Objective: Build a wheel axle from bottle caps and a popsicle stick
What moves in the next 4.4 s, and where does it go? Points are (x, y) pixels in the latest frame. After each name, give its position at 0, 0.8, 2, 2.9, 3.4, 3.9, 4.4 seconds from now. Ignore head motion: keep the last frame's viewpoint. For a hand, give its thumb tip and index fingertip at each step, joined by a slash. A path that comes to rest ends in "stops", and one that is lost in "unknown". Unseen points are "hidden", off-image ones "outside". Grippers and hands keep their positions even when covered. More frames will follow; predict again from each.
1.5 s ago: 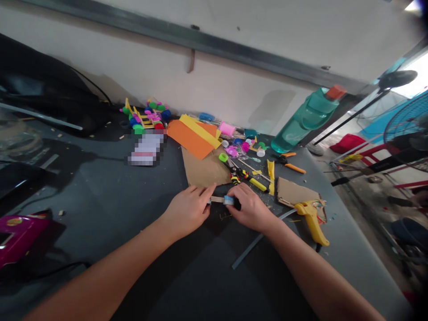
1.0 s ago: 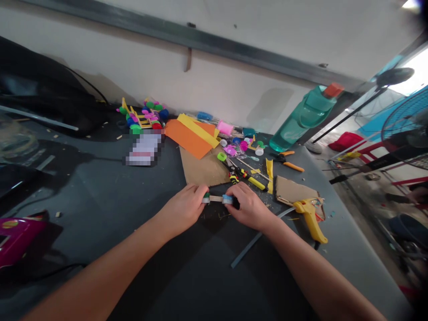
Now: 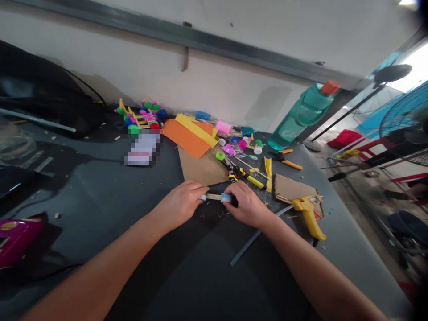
right hand: (228, 202)/(226, 199) (228, 200)/(225, 197) (219, 199)/(215, 198) (219, 198)/(216, 200) (219, 198)/(216, 200) (217, 202)/(214, 198) (223, 206)/(222, 194)

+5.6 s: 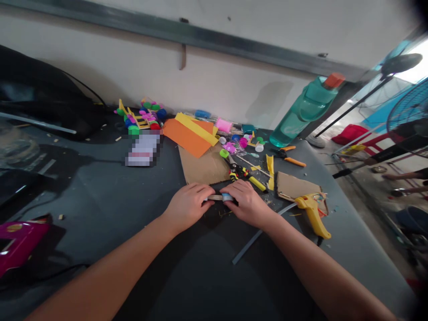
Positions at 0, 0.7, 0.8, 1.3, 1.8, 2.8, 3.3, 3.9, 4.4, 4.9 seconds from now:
left hand: (212, 201)/(215, 195) (214, 197)/(215, 197) (214, 198)/(215, 197) (213, 197)/(213, 198) (213, 196)/(212, 197) (213, 197)/(212, 197) (213, 197)/(213, 197) (213, 198)/(214, 194) (205, 200)/(205, 187) (204, 201)/(204, 193)

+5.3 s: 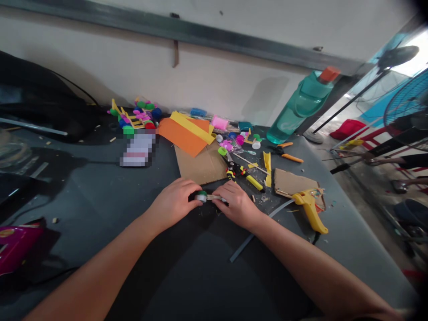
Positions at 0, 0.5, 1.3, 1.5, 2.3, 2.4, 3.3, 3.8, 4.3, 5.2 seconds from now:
left hand: (202, 202)/(202, 193) (202, 201)/(204, 195) (202, 201)/(204, 194) (202, 203)/(204, 192) (205, 201)/(208, 189) (205, 202)/(208, 190) (208, 200)/(209, 198) (208, 200)/(208, 197) (209, 199)/(209, 198) (191, 206)/(192, 194)
right hand: (215, 199)/(213, 200) (215, 199)/(212, 201) (215, 200)/(212, 201) (213, 204)/(211, 197) (227, 203)/(226, 195) (227, 203)/(225, 194) (220, 203)/(218, 195) (220, 202)/(218, 194) (221, 202)/(219, 194) (224, 204)/(221, 194)

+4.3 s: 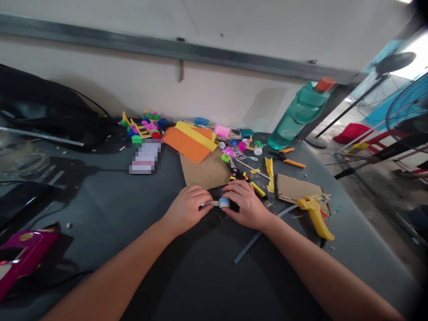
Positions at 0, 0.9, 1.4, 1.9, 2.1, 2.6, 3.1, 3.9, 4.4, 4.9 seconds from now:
left hand: (213, 205)/(213, 204) (196, 212)/(197, 199) (198, 211)/(199, 203) (199, 212)/(201, 204) (199, 213)/(201, 204) (198, 213)/(200, 204) (198, 212)/(199, 205) (199, 213)/(203, 201) (201, 211)/(205, 203) (200, 211)/(205, 204)

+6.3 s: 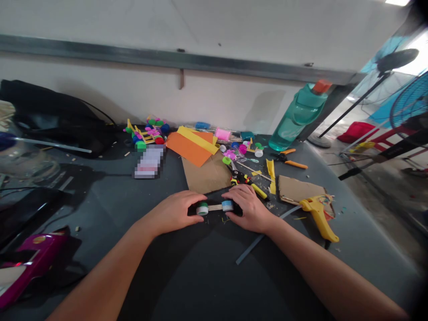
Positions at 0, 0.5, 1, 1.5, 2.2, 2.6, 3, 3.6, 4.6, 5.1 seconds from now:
left hand: (202, 219)/(209, 199) (202, 220)/(209, 199) (202, 220)/(209, 199) (202, 219)/(206, 203) (203, 214)/(205, 207) (205, 214)/(206, 210) stops

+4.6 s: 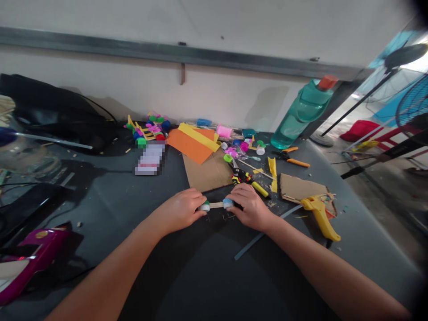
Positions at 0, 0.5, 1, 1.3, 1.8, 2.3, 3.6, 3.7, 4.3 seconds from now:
left hand: (207, 212)/(205, 209) (207, 212)/(205, 209) (205, 212)/(207, 205) (205, 215)/(208, 197) (203, 213)/(203, 203) (203, 208)/(204, 196) (196, 193)/(199, 189) (200, 203)/(200, 192) (203, 213)/(203, 202)
right hand: (228, 206)/(224, 201) (228, 206)/(224, 202) (227, 209)/(223, 202) (227, 211)/(223, 197) (231, 207)/(227, 199) (229, 205)/(226, 192) (230, 210)/(226, 188) (231, 211)/(226, 190) (232, 210)/(229, 196)

